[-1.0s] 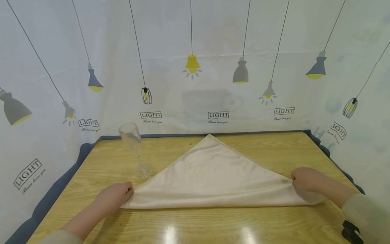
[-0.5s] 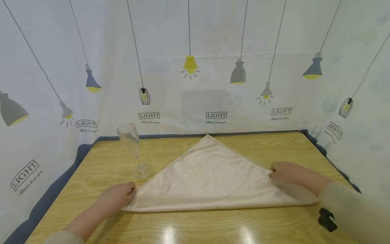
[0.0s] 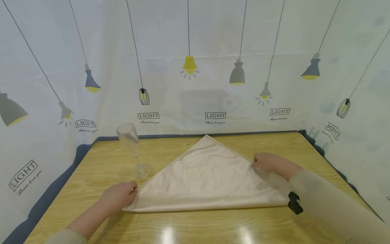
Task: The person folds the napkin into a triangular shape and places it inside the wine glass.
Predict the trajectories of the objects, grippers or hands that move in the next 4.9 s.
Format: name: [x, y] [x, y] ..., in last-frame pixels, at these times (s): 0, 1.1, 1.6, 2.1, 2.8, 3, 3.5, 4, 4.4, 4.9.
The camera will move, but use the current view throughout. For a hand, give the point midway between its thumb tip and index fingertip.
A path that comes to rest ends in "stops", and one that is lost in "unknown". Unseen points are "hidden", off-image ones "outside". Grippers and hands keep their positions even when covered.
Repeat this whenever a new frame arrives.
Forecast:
right hand: [251, 163] [235, 154] [233, 152] [218, 146] [214, 145] [214, 145] [214, 144] [217, 141] [226, 143] [240, 157]

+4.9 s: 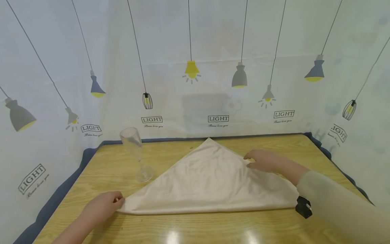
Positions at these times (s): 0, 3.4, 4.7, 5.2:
left hand: [129, 198] [119, 208] [124, 203] [122, 199]
right hand: [243, 160] [313, 198] [317, 186] [313, 178]

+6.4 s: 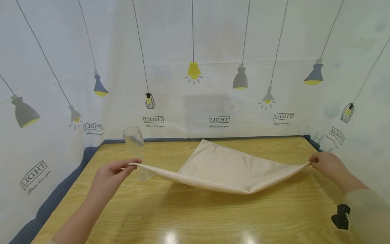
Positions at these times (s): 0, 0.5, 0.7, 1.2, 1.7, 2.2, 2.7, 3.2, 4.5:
cream satin cloth napkin: [225, 171] [230, 168] [231, 169] [231, 176] [229, 176] [226, 177] [243, 173] [238, 174] [223, 187]
left hand: [142, 161] [147, 153] [152, 152] [166, 150] [167, 152] [167, 150] [172, 152] [177, 152] [186, 184]
right hand: [306, 161] [304, 155] [301, 155] [277, 152] [246, 153] [217, 157] [191, 161] [181, 157] [191, 153]

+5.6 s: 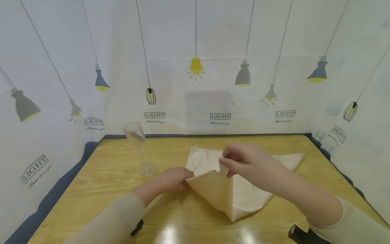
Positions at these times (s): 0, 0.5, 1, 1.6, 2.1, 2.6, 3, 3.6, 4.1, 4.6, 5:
cream satin cloth napkin: [227, 184] [232, 181] [237, 181] [239, 180] [241, 179] [243, 175] [248, 174] [253, 173] stops
left hand: [193, 181] [198, 173] [197, 164] [196, 163] [189, 168] [187, 175] [188, 181] [192, 180] [203, 178] stops
right hand: [220, 162] [237, 161] [260, 161] [272, 155] [281, 143] [288, 131] [292, 126] [295, 120] [297, 124] [299, 126] [299, 127]

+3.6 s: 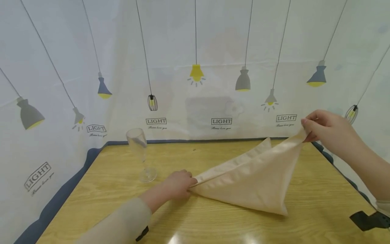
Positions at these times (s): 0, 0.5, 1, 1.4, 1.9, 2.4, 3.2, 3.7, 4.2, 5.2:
cream satin cloth napkin: [255, 178] [257, 178] [257, 179] [256, 178] [254, 179] [242, 176] [233, 173] [236, 175] [241, 176] [239, 176]
left hand: [194, 186] [205, 183] [205, 184] [204, 185] [202, 186] [193, 192] [186, 197] [189, 197] [199, 181] [203, 173]
right hand: [296, 123] [298, 127] [299, 129] [300, 130] [297, 131] [288, 126] [291, 119] [293, 112] [293, 111] [300, 115]

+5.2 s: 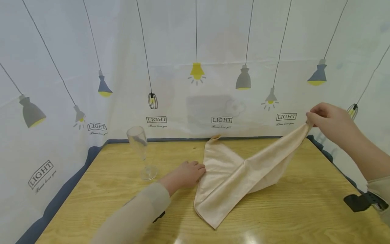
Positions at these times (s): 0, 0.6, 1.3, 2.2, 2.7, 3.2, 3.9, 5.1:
cream satin cloth napkin: [239, 175] [230, 179] [225, 174] [224, 177] [226, 176] [224, 174] [223, 170] [221, 168]
left hand: [203, 171] [190, 173] [180, 176] [183, 176] [185, 180] [186, 182] [186, 178] [188, 178]
right hand: [301, 114] [301, 122] [296, 137] [294, 150] unknown

